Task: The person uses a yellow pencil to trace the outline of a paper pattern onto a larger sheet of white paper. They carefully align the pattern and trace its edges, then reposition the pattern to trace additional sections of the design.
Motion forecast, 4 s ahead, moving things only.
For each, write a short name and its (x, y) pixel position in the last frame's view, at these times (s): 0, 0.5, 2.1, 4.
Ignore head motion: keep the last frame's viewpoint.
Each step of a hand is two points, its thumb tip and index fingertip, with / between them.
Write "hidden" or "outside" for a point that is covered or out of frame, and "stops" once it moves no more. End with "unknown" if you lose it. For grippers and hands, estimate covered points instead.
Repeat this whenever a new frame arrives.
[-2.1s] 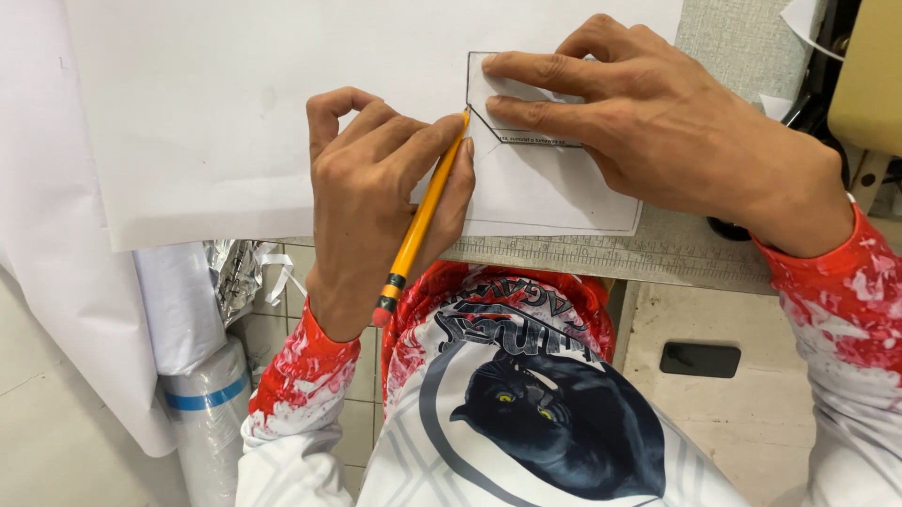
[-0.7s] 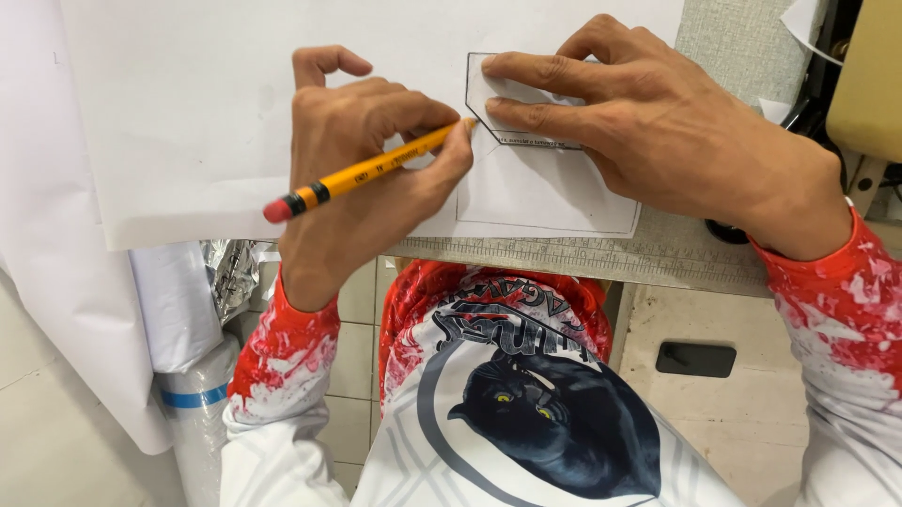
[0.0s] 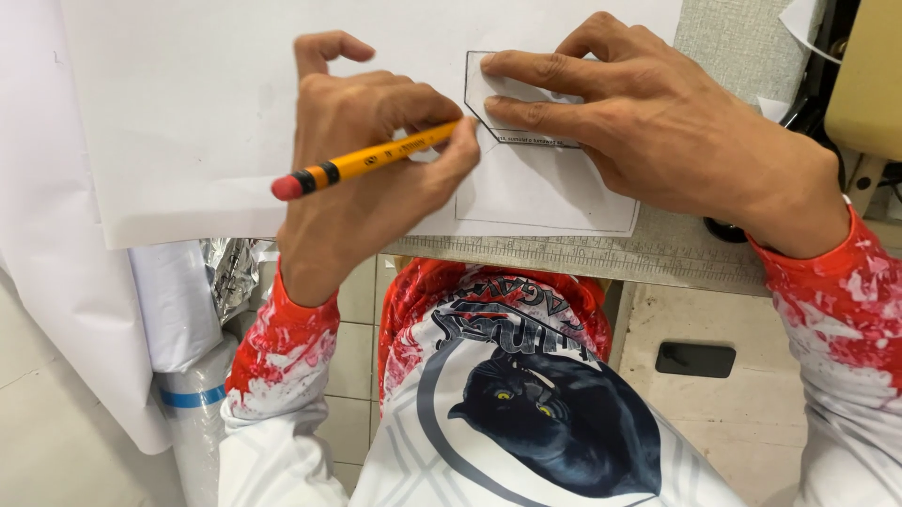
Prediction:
yellow pencil: (375, 156) (385, 154) hidden (407, 7)
small paper pattern piece: (547, 97) (547, 97) (553, 81) (527, 46)
large white paper sheet: (275, 92) (275, 92) hidden (355, 123)
right hand: (572, 118)/(496, 110) (570, 119)/(493, 110) (568, 105)/(508, 88) (582, 45)/outside

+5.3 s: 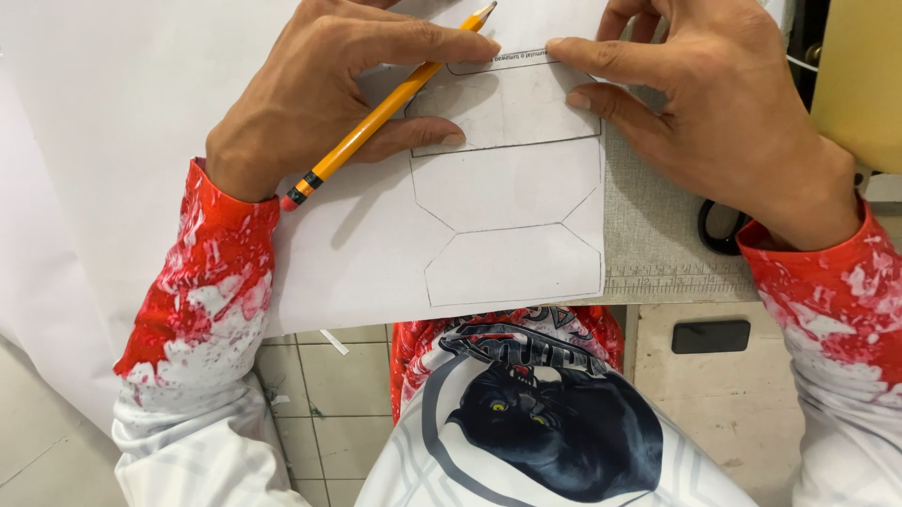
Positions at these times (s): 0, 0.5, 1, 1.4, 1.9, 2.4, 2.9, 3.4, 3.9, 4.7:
yellow pencil: (389, 107) (384, 108) (385, 109) (378, 108) (373, 113) stops
left hand: (472, 132)/(488, 50) (465, 131)/(483, 49) (466, 129)/(482, 50) (464, 121)/(481, 44) (457, 127)/(477, 51) (451, 122)/(479, 56) (447, 125)/(477, 58) (449, 130)/(479, 56) stops
right hand: (576, 87)/(559, 57) (571, 100)/(559, 62) (573, 99)/(563, 63) (571, 97)/(564, 57) (574, 97)/(568, 63) (575, 94)/(570, 57) stops

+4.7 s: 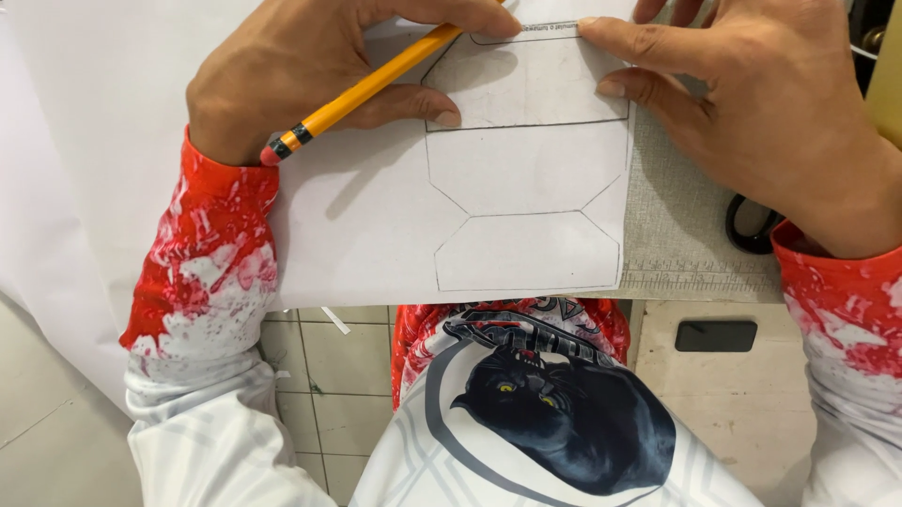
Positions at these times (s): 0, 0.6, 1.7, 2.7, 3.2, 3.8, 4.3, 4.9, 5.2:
yellow pencil: (379, 80) (378, 78) (378, 80) (379, 79) (393, 76) (478, 146) (459, 162) (635, 194) outside
small paper pattern piece: (527, 77) (527, 77) (527, 77) (526, 76) (528, 74) (545, 76) stops
left hand: (467, 107)/(499, 27) (465, 107)/(501, 26) (463, 104)/(498, 24) (467, 105)/(499, 25) (470, 106)/(506, 23) (544, 107)/(570, 97) (536, 121)/(571, 105) (498, 104)/(570, 91) (507, 108)/(568, 110)
right hand: (607, 68)/(603, 36) (603, 73)/(602, 36) (600, 74)/(604, 37) (602, 71)/(603, 34) (607, 64)/(599, 33) (603, 58)/(580, 30) (580, 78)/(552, 52) (779, 229)/(734, 179) (865, 295)/outside

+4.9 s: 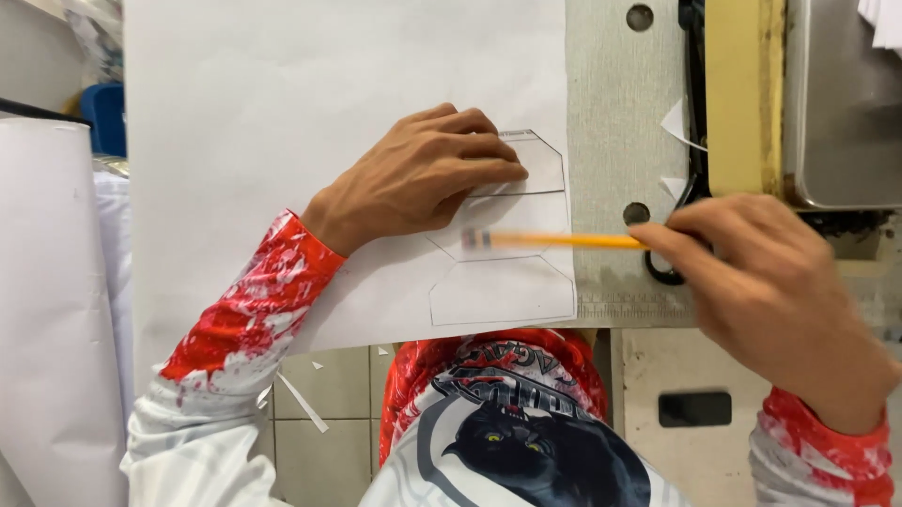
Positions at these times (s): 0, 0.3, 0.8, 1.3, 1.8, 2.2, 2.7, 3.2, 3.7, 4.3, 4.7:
yellow pencil: (578, 241) (818, 287) (675, 275) (641, 234) (636, 249) (633, 227) (641, 264) (677, 227) (652, 144) (663, 156) (663, 156)
left hand: (476, 182)/(523, 172) (482, 185)/(523, 183) (477, 185)/(549, 183) stops
right hand: (679, 260)/(639, 224) (734, 292)/(757, 277) (616, 217)/(604, 195) (584, 186)/(591, 173) (584, 199)/(587, 186) (580, 178)/(583, 166) (584, 214)/(589, 198) (604, 173)/(617, 153) (561, 128)/(566, 120) (573, 136)/(569, 134) (570, 136)/(568, 133)

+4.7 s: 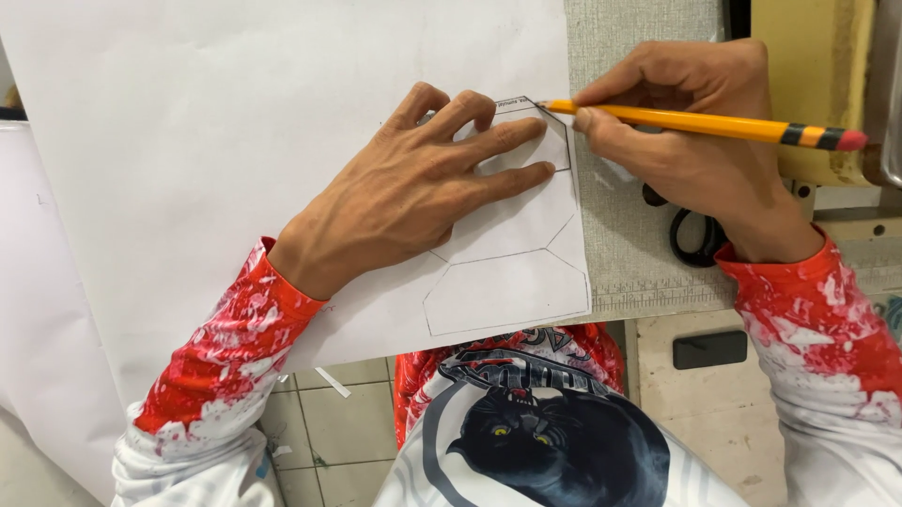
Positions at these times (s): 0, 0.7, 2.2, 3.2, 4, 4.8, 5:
yellow pencil: (698, 123) (730, 140) (610, 171) (536, 213) (514, 217) (358, 99) (363, 98)
left hand: (458, 172)/(550, 167) (463, 172)/(550, 169) (463, 192)/(531, 189) (489, 162)/(522, 120) (487, 153)/(478, 139) (455, 110)/(458, 115) (463, 108)/(458, 111)
right hand: (575, 103)/(573, 100) (616, 128)/(604, 132) (563, 152)/(536, 142) (525, 184)/(492, 175) (527, 167)/(516, 168) (535, 155)/(488, 165) (518, 164)/(447, 170)

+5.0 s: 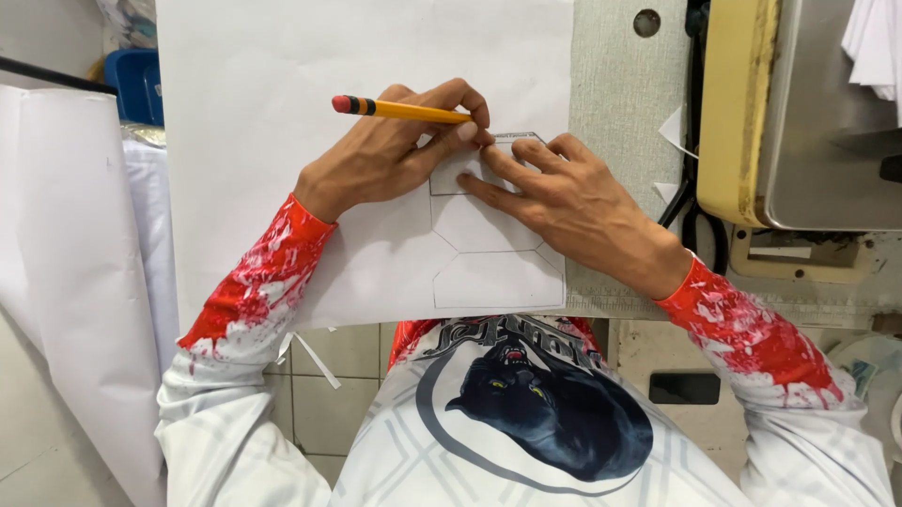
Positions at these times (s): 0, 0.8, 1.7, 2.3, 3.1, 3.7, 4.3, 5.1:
yellow pencil: (410, 111) (440, 127) (458, 108) (428, 118) (367, 126) (441, 110) (381, 113) (368, 120)
left hand: (481, 128)/(477, 130) (505, 110)/(511, 108) (534, 113)/(520, 121) (502, 119)/(497, 123) (444, 128)/(439, 129) (507, 125)/(500, 133) (459, 128)/(450, 134) (443, 131)/(435, 139)
right hand: (519, 179)/(462, 175) (515, 191)/(467, 173) (510, 182)/(472, 165) (512, 186)/(469, 169) (517, 187)/(464, 173) (526, 184)/(465, 176) (530, 186)/(462, 175) (536, 200)/(462, 179)

